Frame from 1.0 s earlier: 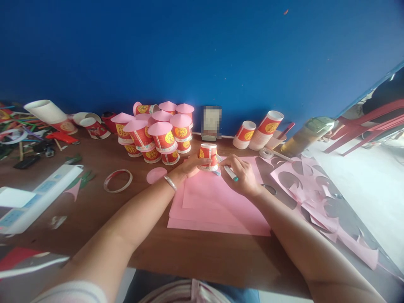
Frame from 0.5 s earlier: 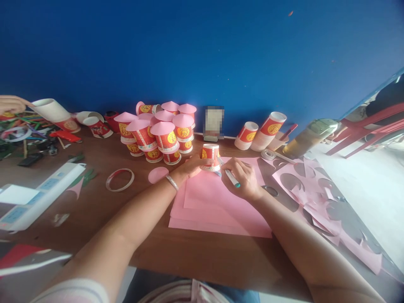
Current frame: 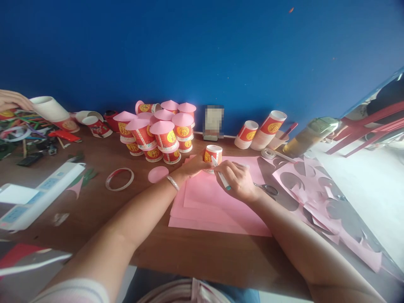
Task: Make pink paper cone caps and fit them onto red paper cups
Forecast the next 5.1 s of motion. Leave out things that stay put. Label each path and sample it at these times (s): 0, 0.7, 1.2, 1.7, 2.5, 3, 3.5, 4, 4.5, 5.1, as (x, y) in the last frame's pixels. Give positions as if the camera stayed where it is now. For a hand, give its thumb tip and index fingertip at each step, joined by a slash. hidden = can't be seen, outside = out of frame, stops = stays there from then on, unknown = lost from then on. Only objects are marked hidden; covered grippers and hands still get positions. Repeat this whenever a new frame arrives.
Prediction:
white pen-like tool with teal end: (223, 178) (222, 179) (222, 179) (225, 176) (227, 172) (227, 176) (222, 178) (225, 175) (226, 173) (229, 171)
right hand: (221, 171)/(215, 172) (220, 172)/(215, 173) (219, 173)/(215, 174) (222, 171)/(218, 172) (223, 168)/(221, 170) (223, 169)/(220, 172) (220, 172)/(214, 172) (222, 169)/(219, 171) (224, 168)/(220, 169) (225, 166)/(222, 168)

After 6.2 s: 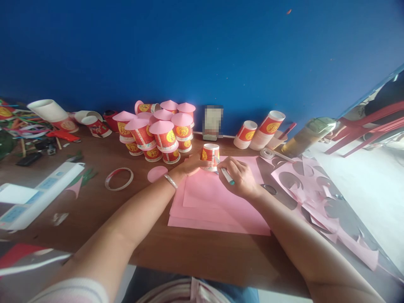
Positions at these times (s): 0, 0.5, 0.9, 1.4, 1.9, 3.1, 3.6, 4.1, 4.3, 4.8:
white pen-like tool with teal end: (226, 174) (225, 175) (225, 176) (228, 164) (230, 156) stops
left hand: (215, 165)/(216, 157) (215, 165)/(215, 159) (215, 164)/(216, 157) (216, 163)/(217, 159) (216, 162)/(218, 154) (213, 158)/(215, 146) (215, 162)/(218, 151) (210, 156)/(216, 148) (210, 156)/(216, 148) (216, 164)/(221, 153)
right hand: (222, 168)/(219, 171) (222, 170)/(219, 172) (221, 170)/(219, 173) (223, 168)/(216, 165) (226, 163)/(220, 155) stops

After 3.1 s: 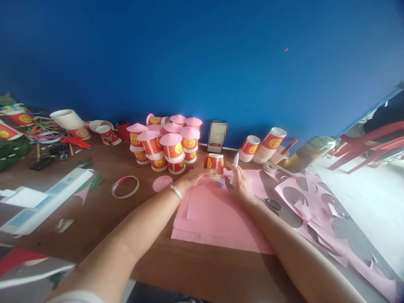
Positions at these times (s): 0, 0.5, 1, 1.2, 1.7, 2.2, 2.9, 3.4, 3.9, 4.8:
white pen-like tool with teal end: (234, 167) (232, 170) (232, 170) (232, 170) (233, 170) (234, 171) (238, 173) (242, 187) (236, 192) (233, 191)
left hand: (218, 170)/(220, 159) (221, 174)/(223, 163) (216, 168)/(221, 160) (215, 167)/(221, 160) (222, 176)/(226, 166) (221, 173)/(224, 163) (223, 175)/(223, 163) (224, 177)/(223, 166) stops
right hand: (229, 176)/(225, 163) (225, 178)/(222, 165) (224, 177)/(223, 164) (226, 177)/(224, 165) (222, 178)/(223, 165) (229, 175)/(225, 166) (231, 175)/(228, 163) (231, 175)/(231, 177) (228, 181)/(224, 181) (227, 180)/(222, 182)

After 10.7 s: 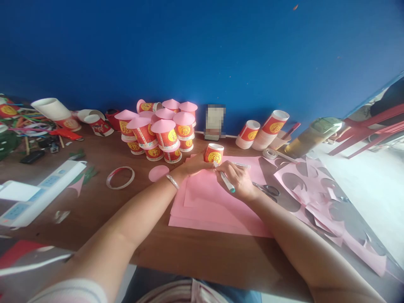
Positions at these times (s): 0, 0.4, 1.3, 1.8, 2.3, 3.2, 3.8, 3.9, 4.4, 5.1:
white pen-like tool with teal end: (225, 179) (227, 179) (226, 179) (227, 179) (235, 176) (230, 162) (231, 161) (230, 162) (228, 164) (227, 182)
left hand: (219, 168)/(219, 155) (219, 168)/(220, 154) (222, 169)/(221, 156) (222, 168)/(222, 153) (221, 165)/(221, 155) (216, 160)/(222, 151) (217, 157)/(220, 147) (217, 157)/(221, 149) (220, 161)/(223, 152) (219, 166)/(220, 153)
right hand: (219, 171)/(217, 173) (220, 170)/(218, 173) (219, 170)/(216, 170) (221, 169)/(217, 170) (225, 166)/(222, 165) (228, 163)/(223, 157) (226, 162)/(224, 156) (225, 164)/(223, 156) (223, 166)/(221, 158) (220, 173)/(212, 167)

